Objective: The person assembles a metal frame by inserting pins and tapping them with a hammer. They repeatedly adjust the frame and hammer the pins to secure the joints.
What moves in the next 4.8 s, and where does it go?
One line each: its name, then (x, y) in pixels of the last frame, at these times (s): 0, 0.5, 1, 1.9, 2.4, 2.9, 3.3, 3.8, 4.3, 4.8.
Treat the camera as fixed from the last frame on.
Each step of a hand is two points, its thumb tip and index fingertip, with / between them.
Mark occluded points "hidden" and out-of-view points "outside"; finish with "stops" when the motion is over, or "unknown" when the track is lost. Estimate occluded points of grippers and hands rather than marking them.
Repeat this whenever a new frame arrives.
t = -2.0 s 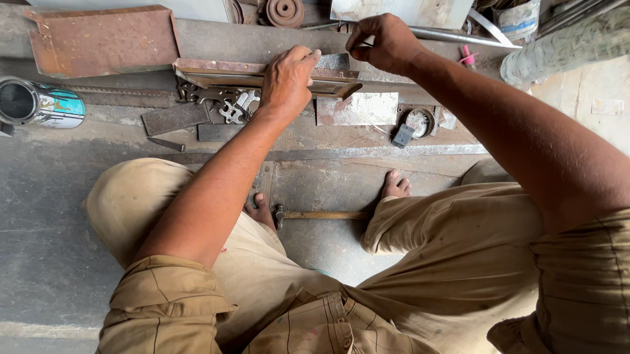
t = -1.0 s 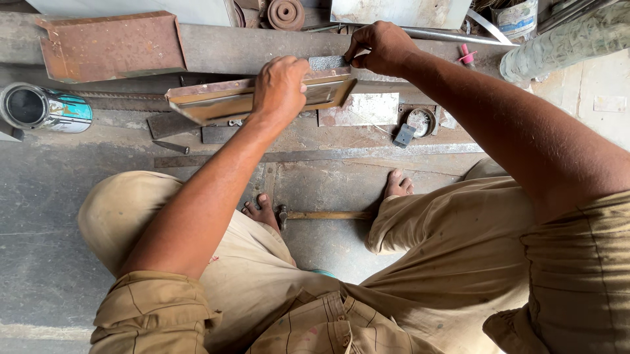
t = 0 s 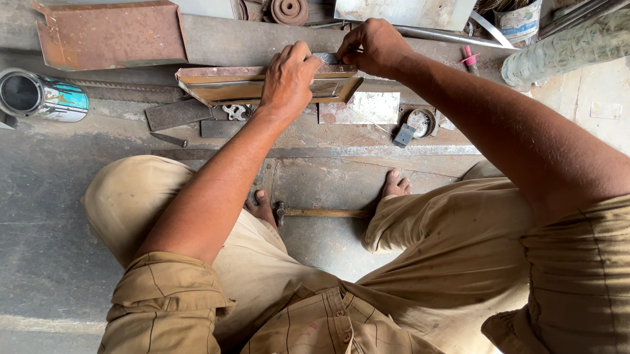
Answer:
wooden-handled hammer: (320, 212) (320, 212) (320, 212) (320, 212) (320, 212) (320, 212) (320, 212) (320, 212) (324, 201) (393, 154)
thin metal pin: hidden hidden hidden (335, 62) (326, 35) (318, 20) (317, 29) (321, 32) stops
left hand: (303, 76)/(317, 66) (302, 74)/(318, 63) (300, 70)/(315, 58) (325, 64)/(317, 60) (321, 59)/(315, 61) (323, 44)/(320, 45) (332, 45)/(330, 45) (334, 44)/(333, 47) (326, 43)/(327, 43) (328, 47)/(326, 46)
right hand: (344, 60)/(337, 56) (343, 60)/(337, 58) (352, 45)/(343, 45) (332, 22)/(337, 36) (346, 55)/(346, 46) (348, 67)/(345, 63) (346, 68)/(345, 62) (314, 165)/(332, 165) (324, 197)/(326, 190) (404, 166)/(411, 162)

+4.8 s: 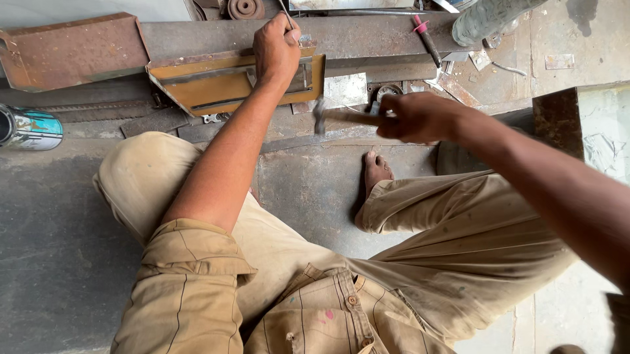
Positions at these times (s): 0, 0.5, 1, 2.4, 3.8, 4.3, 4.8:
wooden-handled hammer: (372, 120) (366, 23) outside (387, 17) (395, 13) outside (390, 28)
thin metal pin: (286, 15) (299, 22) (306, 23) (304, 33) (305, 31) (312, 33) (289, 18)
left hand: (295, 31)/(293, 30) (295, 42)/(298, 30) (293, 45)/(303, 29) (294, 49)/(302, 38) (294, 52)/(304, 40) (297, 51)/(306, 31) (294, 45)/(295, 32)
right hand: (384, 131)/(391, 127) (385, 76)/(396, 53) (386, 58)/(397, 27) (399, 80)/(407, 79) (398, 79)/(415, 88) (399, 60)/(408, 69) (370, 72)/(384, 57)

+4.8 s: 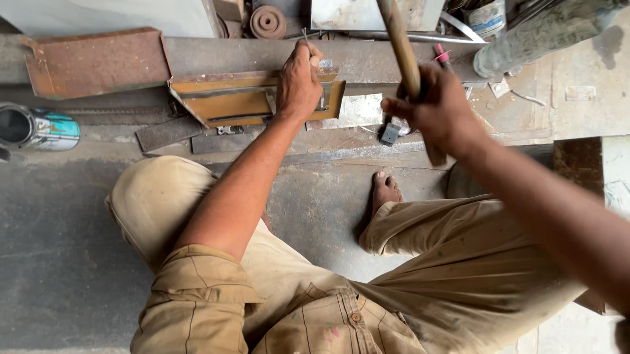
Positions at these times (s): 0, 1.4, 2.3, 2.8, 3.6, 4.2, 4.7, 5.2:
wooden-handled hammer: (408, 67) (356, 50) (353, 46) (349, 44) (349, 55) (352, 77) (400, 73) (408, 45)
thin metal pin: (307, 43) (265, 48) (269, 36) (305, 48) (313, 70) (318, 85) (314, 83) (306, 75)
left hand: (310, 69)/(312, 56) (276, 81)/(272, 71) (276, 61)/(274, 56) (319, 51)/(311, 51) (324, 54)/(319, 56) (308, 61)/(303, 67) (313, 70)/(305, 69) (321, 60)/(314, 63)
right hand: (385, 104)/(399, 90) (333, 84)/(347, 72) (332, 79)/(344, 66) (330, 79)/(344, 68) (328, 78)/(340, 67) (321, 77)/(324, 73) (370, 59)/(379, 71) (393, 81)/(404, 70)

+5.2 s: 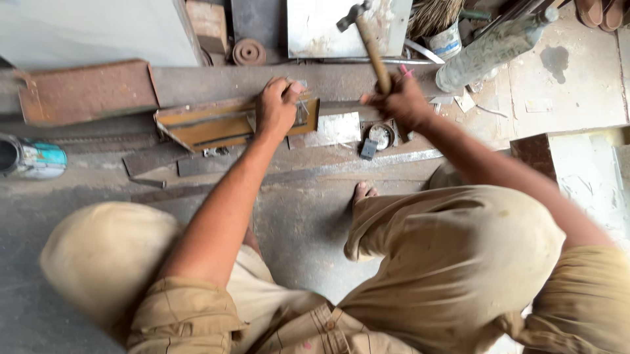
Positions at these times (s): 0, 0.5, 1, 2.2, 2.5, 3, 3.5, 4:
yellow-brown metal frame: (238, 124) (243, 111) stops
wooden-handled hammer: (378, 67) (315, 69) (321, 76) (329, 58) (314, 71) (355, 81) (351, 101) (357, 92)
thin metal pin: (286, 98) (279, 91) hidden (320, 80) (321, 84) (324, 91) stops
left hand: (300, 84)/(293, 87) (274, 83)/(265, 77) (311, 57)/(309, 56) (309, 80)/(311, 76) (303, 80)/(305, 78) (302, 85)/(301, 84) (304, 83)/(297, 72) (300, 83)/(296, 75)
right hand: (367, 99)/(376, 90) (295, 98)/(305, 88) (295, 102)/(311, 96) (329, 92)/(342, 87) (325, 92)/(336, 87) (352, 110)/(360, 100) (357, 130)/(363, 108) (361, 121)/(368, 99)

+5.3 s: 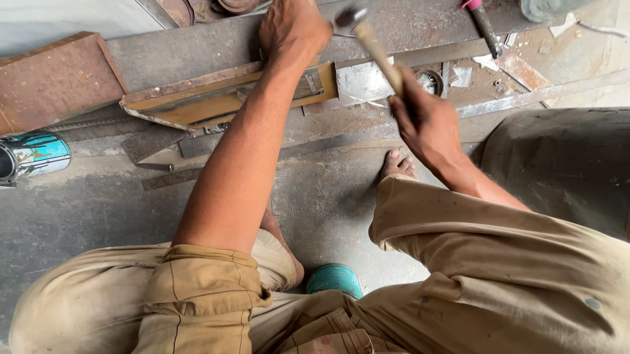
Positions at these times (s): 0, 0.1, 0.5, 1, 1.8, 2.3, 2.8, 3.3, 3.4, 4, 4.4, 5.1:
wooden-handled hammer: (382, 61) (381, 62) (397, 42) (409, 46) (406, 51) (366, 30) (371, 28) (374, 29) (373, 29) (357, 32) (346, 29) (352, 20)
thin metal pin: (343, 35) (368, 22) (351, 31) (352, 32) (352, 40) (348, 43) (349, 36) (347, 38) (348, 38) hidden hidden hidden
left hand: (314, 27)/(303, 5) (312, 29)/(301, 4) (312, 33)/(305, 17) (314, 34)/(307, 16) (312, 38)/(307, 30) (312, 33)/(315, 20) (313, 25)/(305, 18) (313, 37)/(307, 24) (314, 38)/(309, 18) (318, 41)/(309, 27) (321, 31)/(304, 16) (328, 30)/(310, 9)
right hand: (391, 103)/(400, 65) (392, 103)/(402, 69) (394, 80)/(402, 73) (404, 90)/(409, 84) (404, 94)/(413, 89) (373, 43)/(383, 34) (381, 39)/(382, 27) (376, 37)/(379, 28) (370, 39)/(379, 31) (367, 40)/(374, 31) (364, 38)/(371, 26) (370, 42)/(380, 12)

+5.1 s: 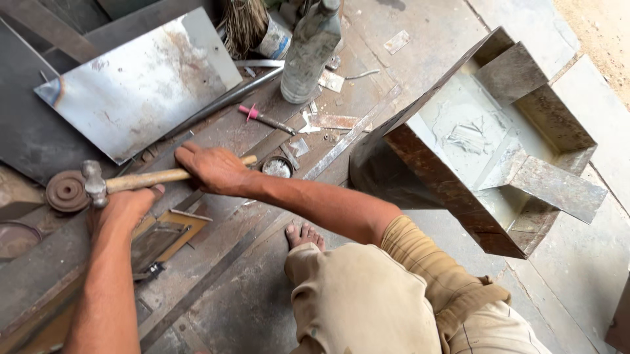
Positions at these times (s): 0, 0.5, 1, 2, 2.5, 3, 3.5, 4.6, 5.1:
yellow-brown metal frame: (98, 280) (98, 280) (98, 280) (98, 280) (98, 280) (98, 280) (98, 280) (73, 336) (79, 316)
wooden-handled hammer: (165, 177) (166, 177) (170, 177) (212, 163) (220, 157) (188, 177) (262, 154) (171, 210) (185, 249)
thin metal pin: hidden hidden hidden (183, 176) (184, 175) hidden hidden (121, 242) (120, 263)
left hand: (163, 185)/(142, 177) (162, 189)/(141, 191) (164, 185)/(155, 181) (144, 184)/(133, 183) (144, 189)/(145, 187) (145, 182)/(126, 186) (142, 174)/(142, 194) (84, 263)/(140, 250) (95, 249)/(108, 248)
right hand: (193, 181)/(183, 161) (186, 175)/(181, 164) (185, 174)/(182, 165) (231, 191)/(223, 163) (229, 184)/(236, 175) (199, 175)/(194, 169) (266, 190)/(266, 176) (157, 240)/(162, 229) (165, 268)/(176, 260)

